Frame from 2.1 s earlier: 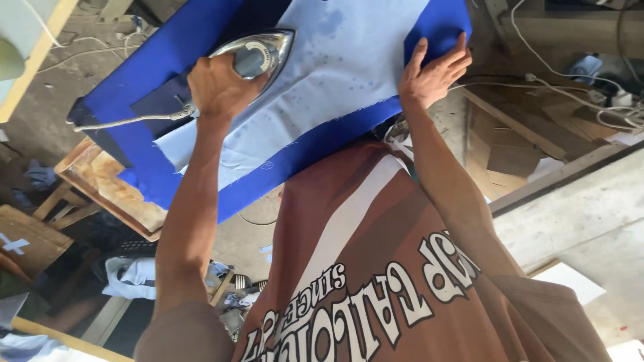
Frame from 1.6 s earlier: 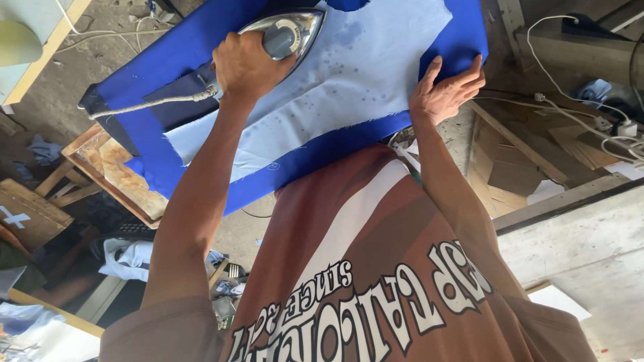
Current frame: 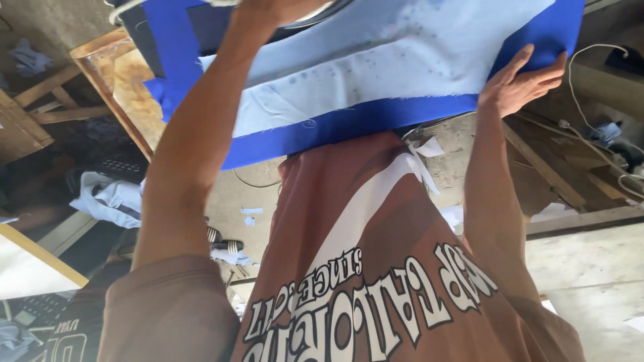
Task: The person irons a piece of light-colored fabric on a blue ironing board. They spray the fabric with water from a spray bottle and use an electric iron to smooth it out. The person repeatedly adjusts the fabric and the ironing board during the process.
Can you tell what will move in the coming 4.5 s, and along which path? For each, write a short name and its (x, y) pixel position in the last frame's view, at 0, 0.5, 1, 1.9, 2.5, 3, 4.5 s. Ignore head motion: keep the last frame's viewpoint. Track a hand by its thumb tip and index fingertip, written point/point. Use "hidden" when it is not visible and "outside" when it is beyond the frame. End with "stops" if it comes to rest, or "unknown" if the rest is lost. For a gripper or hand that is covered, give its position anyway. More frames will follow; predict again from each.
blue and chrome electric iron: hidden (161, 74) (178, 65) (214, 61) (251, 51) (263, 44) (309, 9)
right hand: (534, 48)/(565, 53) (473, 87)/(510, 104) (481, 81)/(512, 100) (472, 84)/(503, 101) (474, 82)/(504, 100) stops

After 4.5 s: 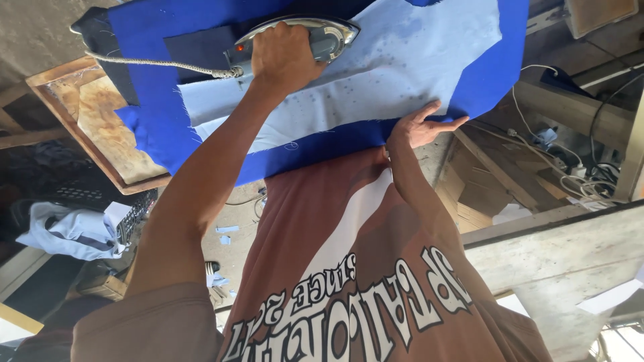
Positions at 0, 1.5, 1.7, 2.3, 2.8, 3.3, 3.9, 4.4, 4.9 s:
blue and chrome electric iron: (294, 47) hidden (305, 35) (91, 170) (83, 155) (89, 169) stops
light blue fabric piece with navy panel: (362, 80) (362, 80) (362, 80) (362, 80) (362, 80) (342, 55) (399, 45) (405, 77) (405, 97)
right hand: (443, 104)/(470, 120) (437, 102)/(467, 115) (452, 114)/(477, 126) (402, 143)/(407, 148) (322, 150)/(330, 172) (303, 130)/(308, 125) (320, 167)/(334, 160) (347, 202)/(350, 211) (497, 210)/(526, 176)

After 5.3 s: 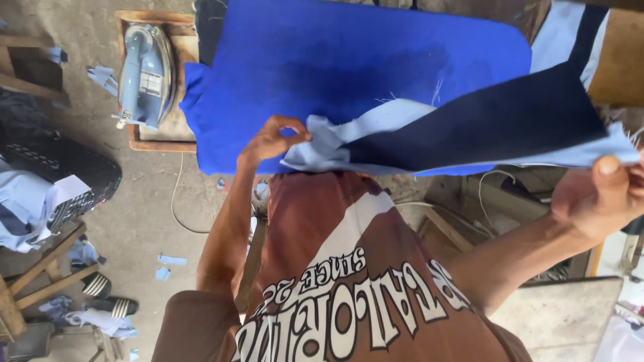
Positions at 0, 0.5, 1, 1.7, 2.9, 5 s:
light blue fabric piece with navy panel: (468, 131) (492, 139) (380, 62) (356, 68) (362, 95) (345, 83)
left hand: (311, 135)/(307, 141) (382, 137)/(383, 128) (218, 6)/outside (294, 124)/(304, 121) (281, 112)/(242, 99) (206, 211)/(210, 205)
right hand: (609, 161)/(630, 155) (635, 181)/(611, 230) (539, 75)/(562, 71) (476, 113)/(485, 101) (443, 106)/(462, 84) unknown

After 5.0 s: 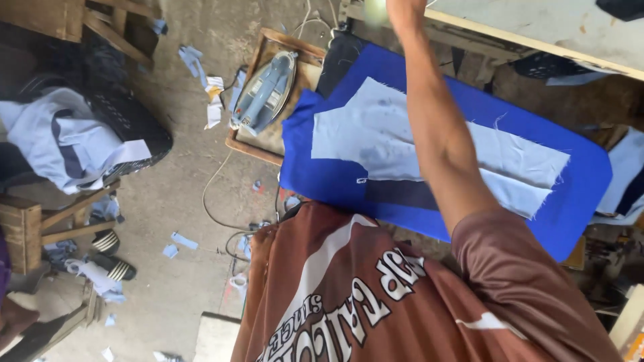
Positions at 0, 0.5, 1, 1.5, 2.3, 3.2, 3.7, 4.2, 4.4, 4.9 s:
spray bottle with green and white nozzle: hidden (421, 211) (470, 221) (465, 228) (464, 232) (466, 228) (488, 232) (494, 236) (495, 234) (487, 237)
left hand: (277, 232)/(281, 227) (409, 263)/(407, 218) (472, 271)/(463, 233) (405, 239)/(397, 229) (373, 208)/(367, 222) stops

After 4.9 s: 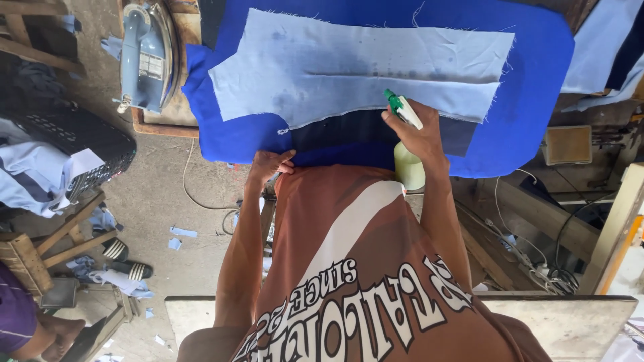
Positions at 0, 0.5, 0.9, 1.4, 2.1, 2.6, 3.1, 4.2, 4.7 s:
spray bottle with green and white nozzle: (408, 149) (426, 155) (452, 153) (479, 146) (487, 149) (500, 151) (522, 151) (536, 152) (529, 161)
right hand: (390, 110)/(397, 124) (412, 116)/(415, 129) (436, 120)/(438, 130) (454, 112)/(463, 125) (464, 108)/(478, 124) (480, 114)/(492, 127) (502, 113)/(508, 125) (522, 109)/(522, 121) (513, 122)/(516, 134)

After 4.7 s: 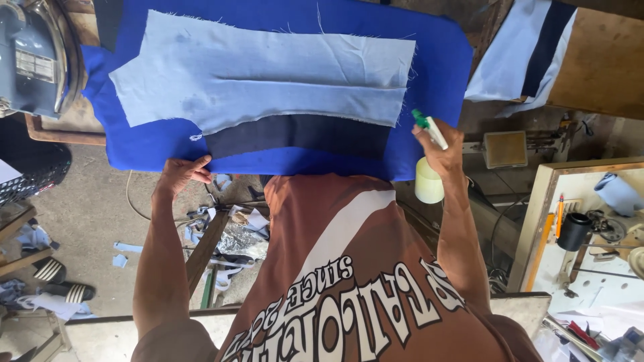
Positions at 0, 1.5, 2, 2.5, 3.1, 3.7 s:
blue and chrome electric iron: (35, 58) (35, 58) (35, 58) (35, 58) (32, 56) (48, 62)
spray bottle with green and white nozzle: (431, 166) outside hidden hidden hidden hidden
left hand: (211, 157)/(210, 175) (190, 199)/(196, 196) (112, 216)/(122, 215) (1, 136)/(2, 129) (24, 44)/(23, 58) (64, 74)/(38, 63)
right hand: (414, 128)/(418, 140) outside unknown

